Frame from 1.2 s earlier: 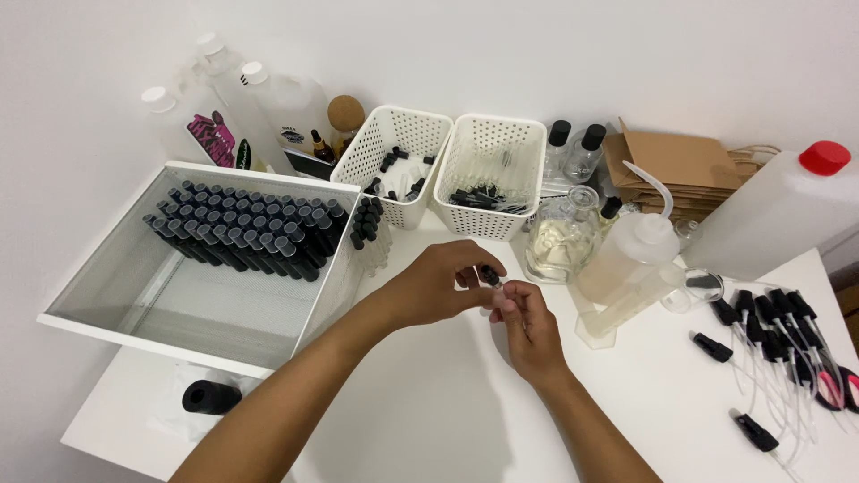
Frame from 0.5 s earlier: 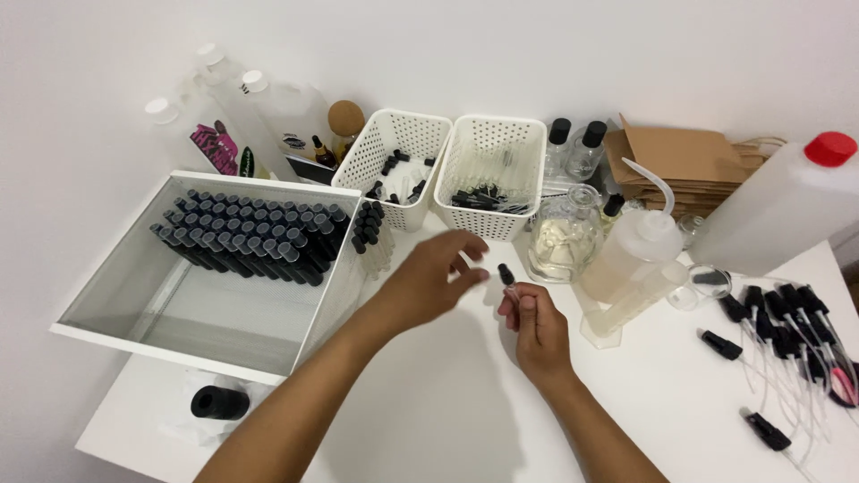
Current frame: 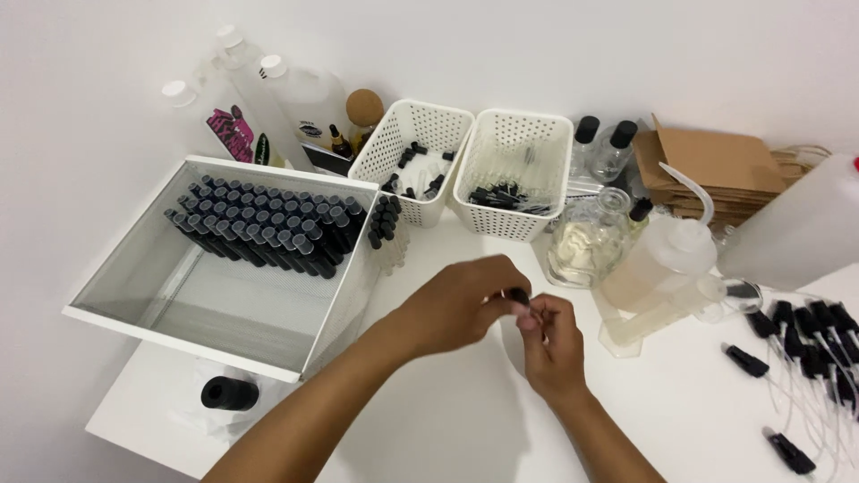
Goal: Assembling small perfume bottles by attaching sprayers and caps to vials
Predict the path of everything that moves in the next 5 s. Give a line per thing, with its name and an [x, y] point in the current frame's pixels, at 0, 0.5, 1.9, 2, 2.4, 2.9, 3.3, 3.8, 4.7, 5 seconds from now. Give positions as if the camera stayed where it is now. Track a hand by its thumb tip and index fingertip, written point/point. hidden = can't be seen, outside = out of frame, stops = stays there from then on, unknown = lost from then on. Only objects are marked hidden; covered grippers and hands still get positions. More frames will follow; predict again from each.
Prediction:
small clear glass vial: [529, 313] hidden [522, 290] [522, 289] [514, 297] [511, 323] [513, 306] [516, 287] [391, 287] [391, 287]
black sprayer head: [518, 297] [501, 321] [521, 267] [521, 266] [512, 274] [503, 306] hidden hidden hidden hidden
small vial cap: hidden hidden hidden hidden [463, 181] [494, 304] [523, 318] [532, 252] [404, 308] [402, 297]
left hand: [520, 307]/[521, 298] [485, 321]/[499, 325] [403, 163]/[407, 170] [397, 162]/[405, 166] [464, 189]/[478, 176] [499, 321]/[507, 307] [523, 336]/[518, 301] [456, 320]/[452, 318] [428, 334]/[423, 355] [421, 327]/[415, 348]
right hand: [530, 316]/[532, 309] [500, 348]/[498, 362] [531, 291]/[516, 296] [532, 290]/[517, 294] [522, 297]/[511, 291] [519, 318]/[503, 316] [535, 314]/[494, 303] [514, 284]/[508, 272] [409, 282]/[393, 273] [413, 287]/[382, 285]

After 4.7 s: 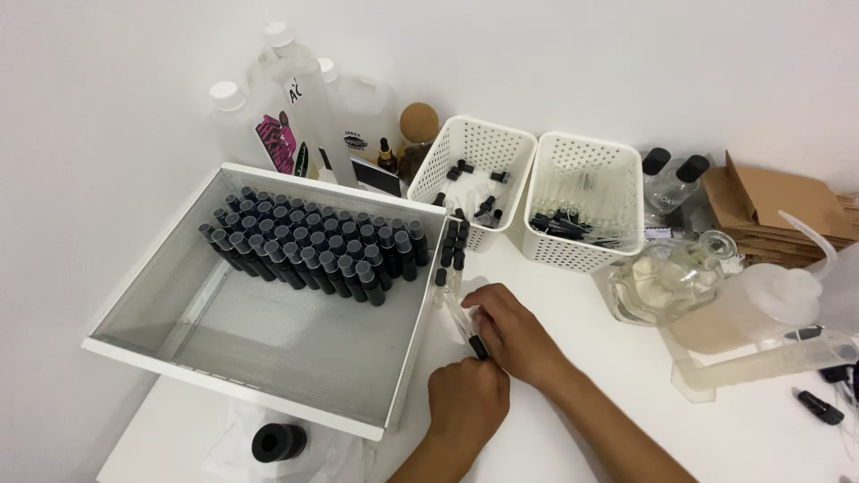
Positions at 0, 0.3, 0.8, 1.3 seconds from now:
small clear glass vial: [462, 323] [463, 323] [476, 311] [470, 302]
small vial cap: [478, 347] [475, 335] [487, 294] [475, 281]
left hand: [492, 373]/[487, 396] [487, 366]/[480, 389] [482, 347]/[474, 360] [470, 343]/[448, 319]
right hand: [482, 319]/[464, 308] [485, 324]/[455, 321] [476, 310]/[471, 282] [467, 311]/[470, 281]

